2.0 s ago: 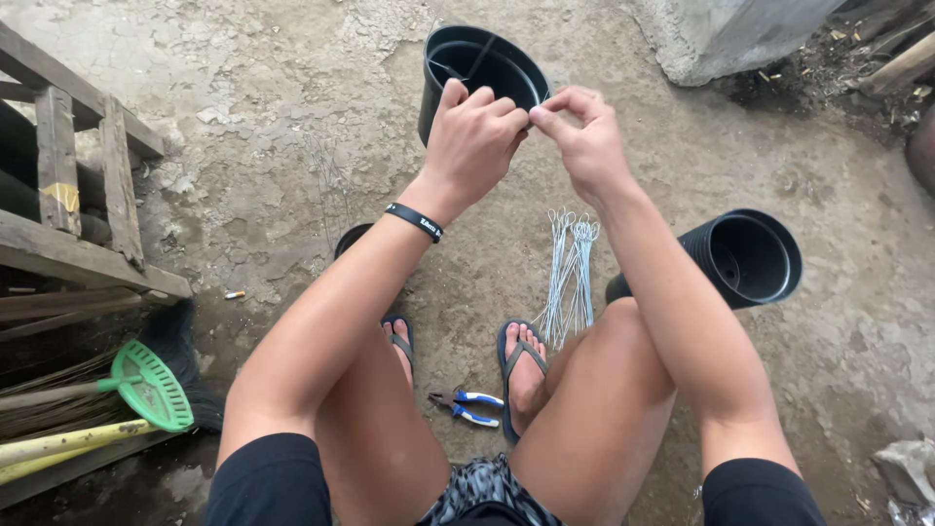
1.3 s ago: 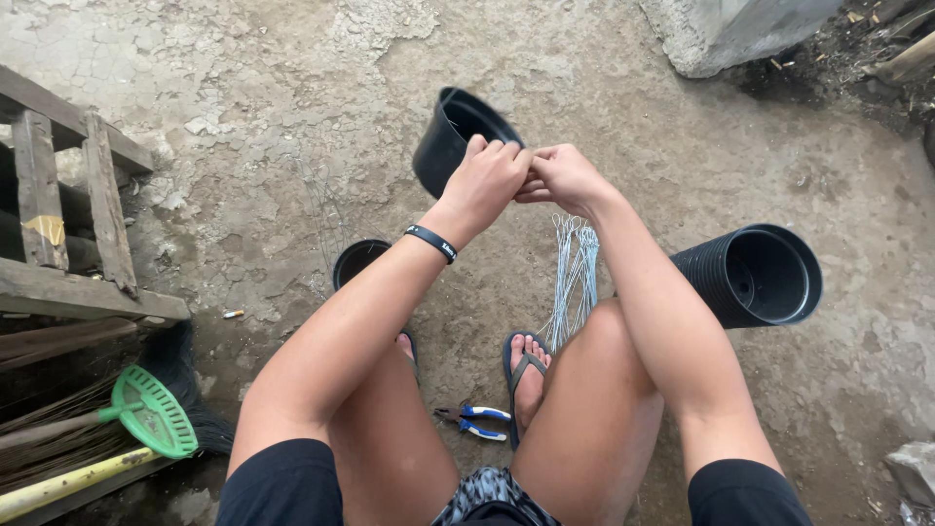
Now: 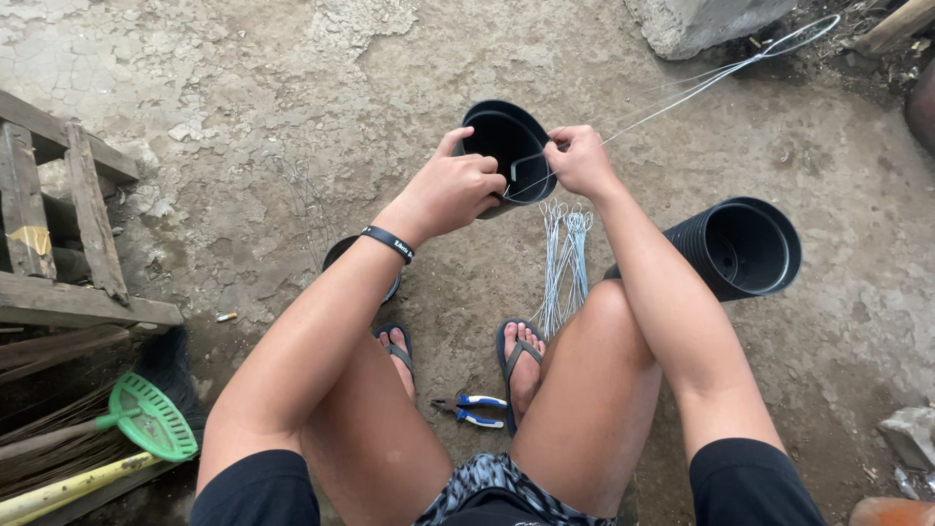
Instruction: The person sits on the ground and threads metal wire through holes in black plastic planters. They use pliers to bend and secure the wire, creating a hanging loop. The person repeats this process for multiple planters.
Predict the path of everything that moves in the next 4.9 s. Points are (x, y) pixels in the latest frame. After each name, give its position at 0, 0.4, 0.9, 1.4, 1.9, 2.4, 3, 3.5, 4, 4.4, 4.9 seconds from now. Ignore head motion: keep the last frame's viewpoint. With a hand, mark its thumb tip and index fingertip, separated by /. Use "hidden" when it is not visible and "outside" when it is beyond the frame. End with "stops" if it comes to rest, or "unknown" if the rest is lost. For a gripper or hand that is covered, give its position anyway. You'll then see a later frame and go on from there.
black plastic planter: (505, 152) (504, 176) (513, 206) (498, 373) (481, 492) outside outside outside outside outside (591, 522)
looped wire hanger: (672, 99) (560, 93) (536, 133) (578, 207) (540, 348) (566, 442) (596, 463) (583, 427) (563, 393) (623, 440) (638, 407)
left hand: (492, 204)/(492, 197) (496, 226)/(495, 213) (514, 220)/(502, 220) (505, 399)/(492, 393) outside/(494, 514) outside outside outside outside outside outside
right hand: (545, 142)/(541, 139) (553, 153)/(552, 155) (550, 169)/(546, 174) (546, 316)/(534, 308) (511, 471)/(502, 472) outside outside (555, 508)/(549, 518) (549, 470)/(549, 480) outside outside

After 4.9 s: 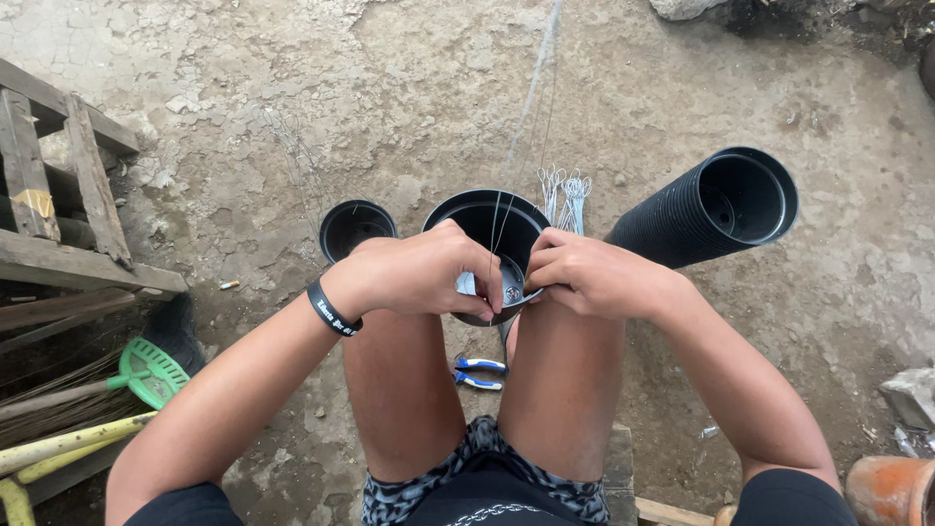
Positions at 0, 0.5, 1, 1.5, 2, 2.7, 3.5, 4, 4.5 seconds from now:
black plastic planter: (488, 251) (544, 233) (552, 210) (542, 201) (499, 217) (433, 408) (354, 405) (356, 282) (231, 268)
looped wire hanger: (523, 131) (562, 140) (557, 147) (507, 160) (448, 210) (408, 261) (283, 243) (394, 252) (306, 230)
left hand: (482, 318)/(494, 310) (512, 276)/(500, 269) (477, 248)/(454, 217) (477, 232)/(468, 207) (419, 202)/(422, 188) (251, 133)/(345, 121) (175, 92)/(254, 136) (226, 209)/(208, 158) (191, 194)/(179, 174)
right hand: (549, 301)/(528, 292) (562, 297)/(555, 286) (533, 294)/(534, 289) (535, 291)/(536, 293) (482, 431)/(445, 398) (479, 441)/(486, 428) (411, 434)/(403, 422) (393, 330)/(373, 315) (274, 321)/(250, 302)

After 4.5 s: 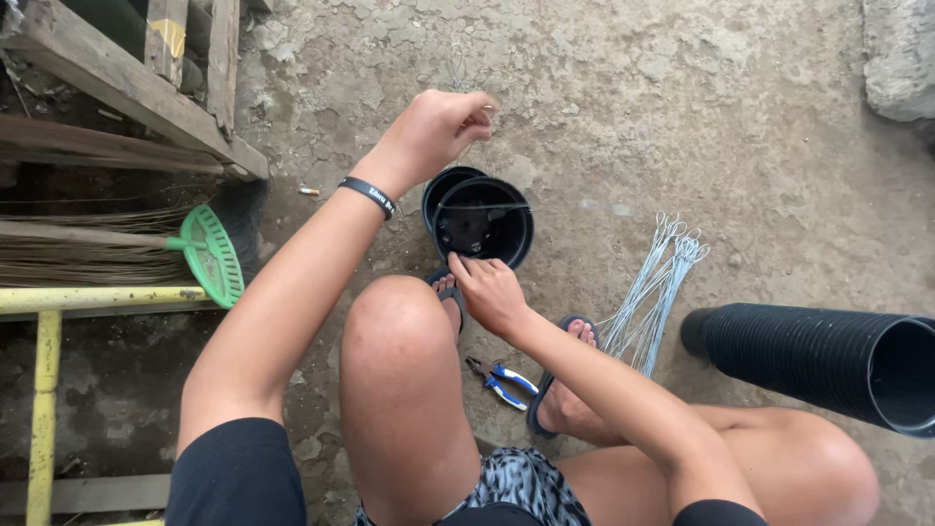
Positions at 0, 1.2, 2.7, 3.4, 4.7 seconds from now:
black plastic planter: (484, 224) (463, 214) (458, 224) stops
looped wire hanger: (548, 206) (470, 127) (598, 115) (598, 115) hidden
looped wire hanger: hidden hidden (717, 278) (703, 281) (860, 325)
left hand: (492, 129)/(496, 103) (485, 66)/(474, 59) (646, 278)/(652, 257) (618, 293)/(623, 273) (695, 391)/(695, 363)
right hand: (461, 280)/(451, 252) (427, 233)/(442, 234) (720, 263)/(734, 260) (694, 267)/(704, 268) (876, 277)/(872, 273)

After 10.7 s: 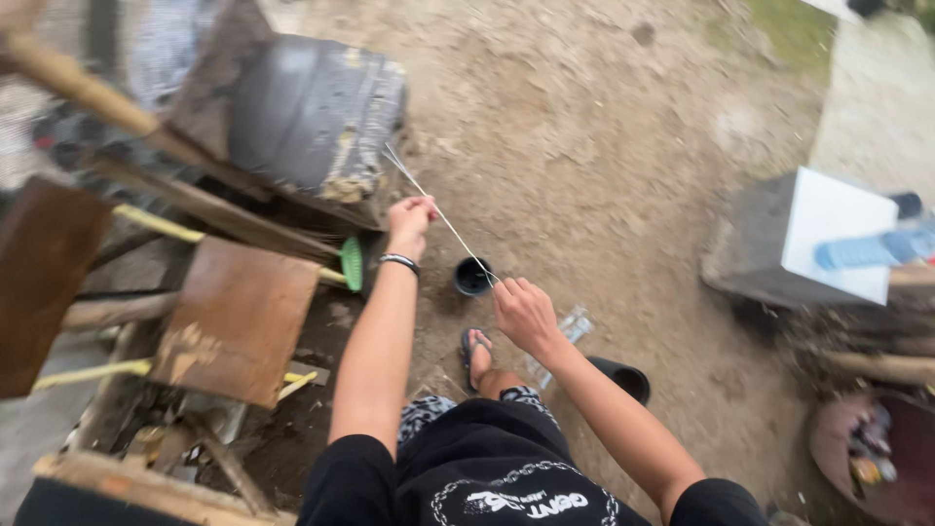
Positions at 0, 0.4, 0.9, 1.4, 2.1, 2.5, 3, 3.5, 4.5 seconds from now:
looped wire hanger: (446, 222) (508, 201) (512, 233) (509, 240) (538, 273) (528, 315) (505, 326) (500, 319) (436, 299)
left hand: (439, 178)/(441, 179) (493, 144)/(493, 149) (498, 174)/(498, 176) (493, 194)/(494, 195) (541, 265)/(544, 264) (526, 317)/(527, 315) (504, 327)/(504, 325) (496, 321)/(497, 320) (487, 325)/(492, 323)
right hand: (492, 295)/(499, 300) (544, 288)/(550, 290) (535, 310)/(529, 324) (534, 289)/(526, 289) (552, 270)/(553, 266) (530, 318)/(531, 315) (509, 327)/(510, 326) (503, 322)/(503, 318) (507, 315)/(502, 321)

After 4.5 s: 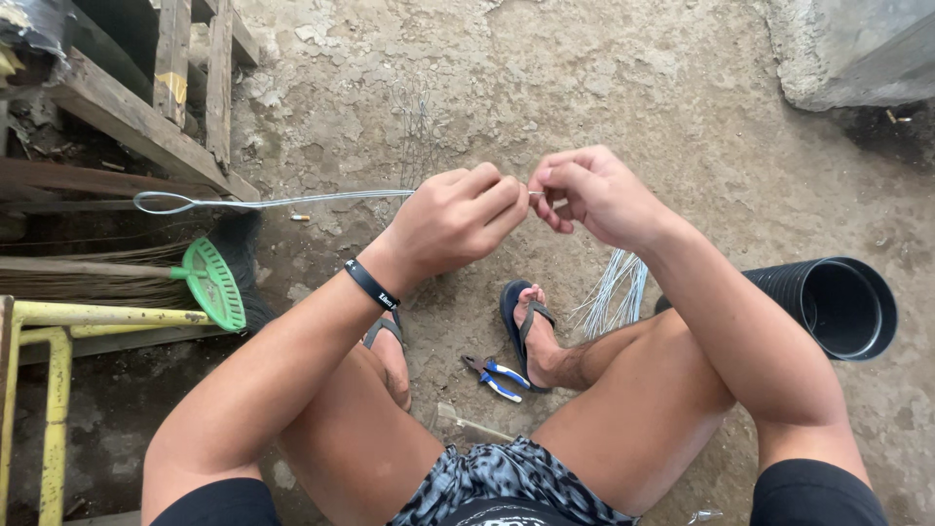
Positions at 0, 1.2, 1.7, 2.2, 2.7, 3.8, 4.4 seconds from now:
looped wire hanger: (336, 196) (376, 250) (447, 201) (454, 199) (473, 209) (488, 161) (443, 257)
blue and white pliers: (495, 376) (495, 376) (491, 377) (480, 363) (562, 228) (537, 183) (557, 161)
left hand: (502, 214)/(513, 197) (484, 215)/(478, 216) (442, 204)/(441, 211) (449, 201)/(447, 208) (468, 210)/(464, 218) (485, 162)/(484, 173) (497, 151)/(501, 162)
right hand: (541, 175)/(535, 197) (517, 265)/(519, 252) (484, 399)/(491, 350) (468, 381)/(479, 364) (556, 243)/(544, 238) (531, 204)/(533, 179) (542, 179)/(549, 152)

